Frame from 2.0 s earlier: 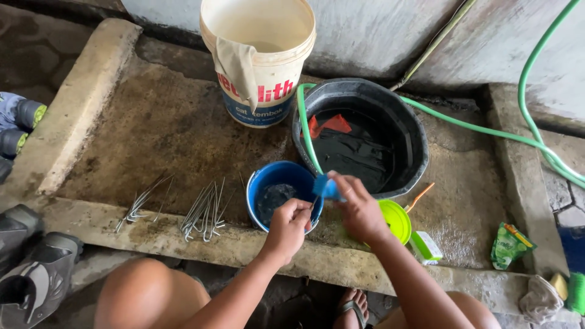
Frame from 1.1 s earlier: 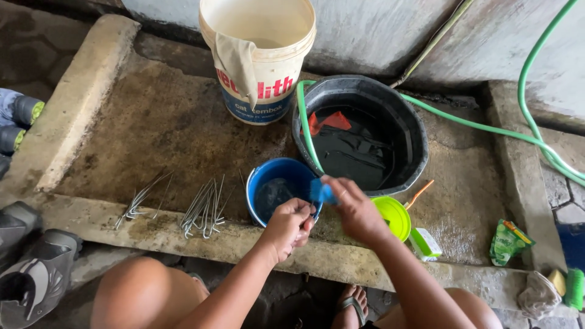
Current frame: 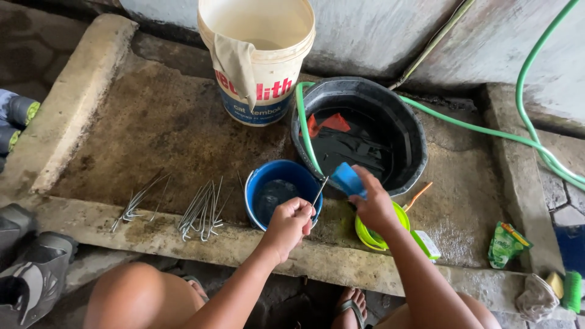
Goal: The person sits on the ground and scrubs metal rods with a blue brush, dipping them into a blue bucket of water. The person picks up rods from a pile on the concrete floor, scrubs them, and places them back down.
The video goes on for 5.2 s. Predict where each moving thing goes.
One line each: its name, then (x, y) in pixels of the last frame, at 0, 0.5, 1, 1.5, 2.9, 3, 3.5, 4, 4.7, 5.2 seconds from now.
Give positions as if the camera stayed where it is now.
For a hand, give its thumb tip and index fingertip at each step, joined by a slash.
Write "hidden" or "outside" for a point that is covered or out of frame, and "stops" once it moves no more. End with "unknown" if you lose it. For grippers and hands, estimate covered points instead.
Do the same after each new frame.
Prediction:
blue scrub brush: (347, 181) (348, 172) (347, 180) (339, 178) (328, 188) (351, 178) (335, 179) (334, 182) (336, 173) (349, 168)
thin metal rod: (319, 194) (325, 209) (322, 182) (323, 184) (323, 194) (320, 181) (315, 193) (317, 177) (318, 182) (321, 192)
left hand: (309, 208)/(314, 213) (323, 223)/(324, 237) (312, 218)/(319, 229) (308, 217)/(317, 223) (309, 217)/(310, 219) (307, 211)/(309, 212) (301, 211)/(306, 213) (301, 209)/(311, 215) (308, 213)/(315, 217) (312, 222)/(316, 226)
right hand: (351, 198)/(354, 167) (349, 185)/(357, 160) (352, 195)/(356, 171) (348, 194)/(348, 168) (336, 201)/(330, 178) (359, 196)/(355, 168) (338, 195)/(342, 168) (342, 195)/(341, 175) (341, 193)/(349, 167) (352, 184)/(369, 155)

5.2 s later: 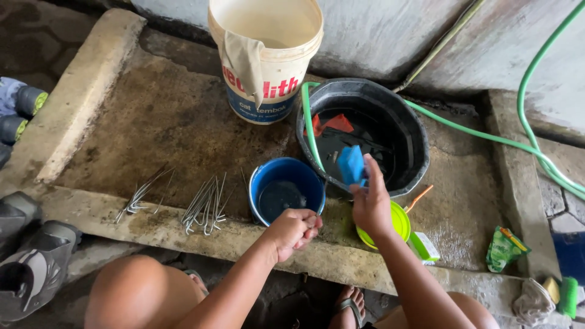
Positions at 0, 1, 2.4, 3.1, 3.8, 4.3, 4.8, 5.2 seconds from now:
blue scrub brush: (352, 166) (324, 179) (344, 175) (317, 199) (344, 186) (323, 189) (324, 185) (352, 176)
thin metal rod: (324, 190) (330, 161) (323, 180) (307, 176) (320, 197) (320, 210) (331, 168) (323, 187)
left hand: (314, 220)/(319, 223) (312, 213)/(317, 202) (313, 213)/(316, 204) (319, 210)/(318, 226) (319, 229)/(317, 239) (328, 225)/(325, 234) (316, 215)/(319, 229) (313, 222)/(311, 237)
right hand: (354, 182)/(371, 154) (334, 197)/(337, 171) (351, 186)/(352, 164) (328, 219)/(322, 194) (353, 202)/(348, 180) (334, 203)/(327, 178) (334, 204)/(335, 181) (358, 190)/(358, 168)

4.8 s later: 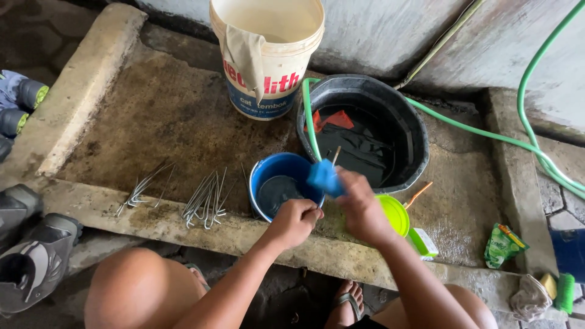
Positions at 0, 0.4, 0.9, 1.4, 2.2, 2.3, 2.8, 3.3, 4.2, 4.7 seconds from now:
blue scrub brush: (325, 179) (354, 171) (314, 184) (315, 183) (346, 168) (329, 171) (334, 170) (314, 181) (322, 178) (342, 168)
thin metal rod: (333, 163) (324, 181) (313, 219) (330, 173) (311, 176) (311, 187) (314, 184) (320, 172) (310, 172) (317, 182)
left hand: (317, 210)/(320, 223) (314, 216)/(313, 230) (312, 239)/(319, 230) (314, 207)/(319, 220) (303, 199)/(311, 204) (302, 204)/(313, 195) (303, 190)/(309, 188) (301, 192)/(310, 196) (305, 192)/(315, 188) (306, 194)/(312, 192)
right hand: (335, 199)/(337, 175) (360, 185)/(360, 163) (327, 201)/(327, 174) (325, 200)/(326, 175) (353, 186)/(358, 155) (337, 190)/(340, 160) (338, 191)/(340, 163) (325, 201)/(316, 179) (333, 197)/(328, 169) (367, 167)/(347, 161)

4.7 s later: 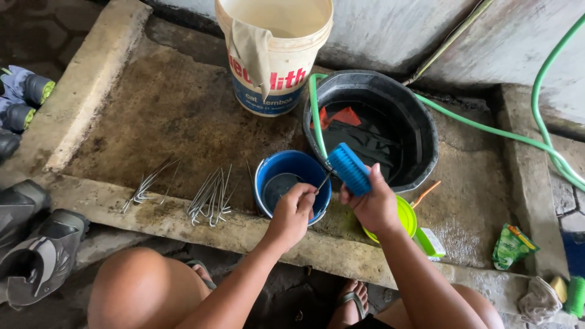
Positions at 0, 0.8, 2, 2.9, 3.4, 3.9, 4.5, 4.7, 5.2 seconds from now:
blue scrub brush: (349, 168) (337, 177) (349, 174) (353, 171) (351, 173) (346, 214) (334, 208) stops
thin metal rod: (323, 183) (321, 191) (320, 187) (321, 185) (323, 193) (311, 195) (323, 175) (373, 143) (329, 150)
left hand: (312, 195)/(318, 193) (316, 200)/(318, 204) (311, 204)/(312, 202) (313, 201)/(316, 198) (317, 205)/(324, 205) (311, 200)/(316, 200) (316, 188)/(309, 182) (316, 216)/(313, 213) (314, 216)/(311, 210)
right hand: (375, 168)/(354, 161) (331, 193)/(345, 164) (345, 190)/(360, 164) (348, 186)/(364, 161) (344, 191)/(359, 164) (346, 227)/(353, 217) (327, 192)/(321, 189) (357, 159)/(363, 161) (357, 163)/(359, 167)

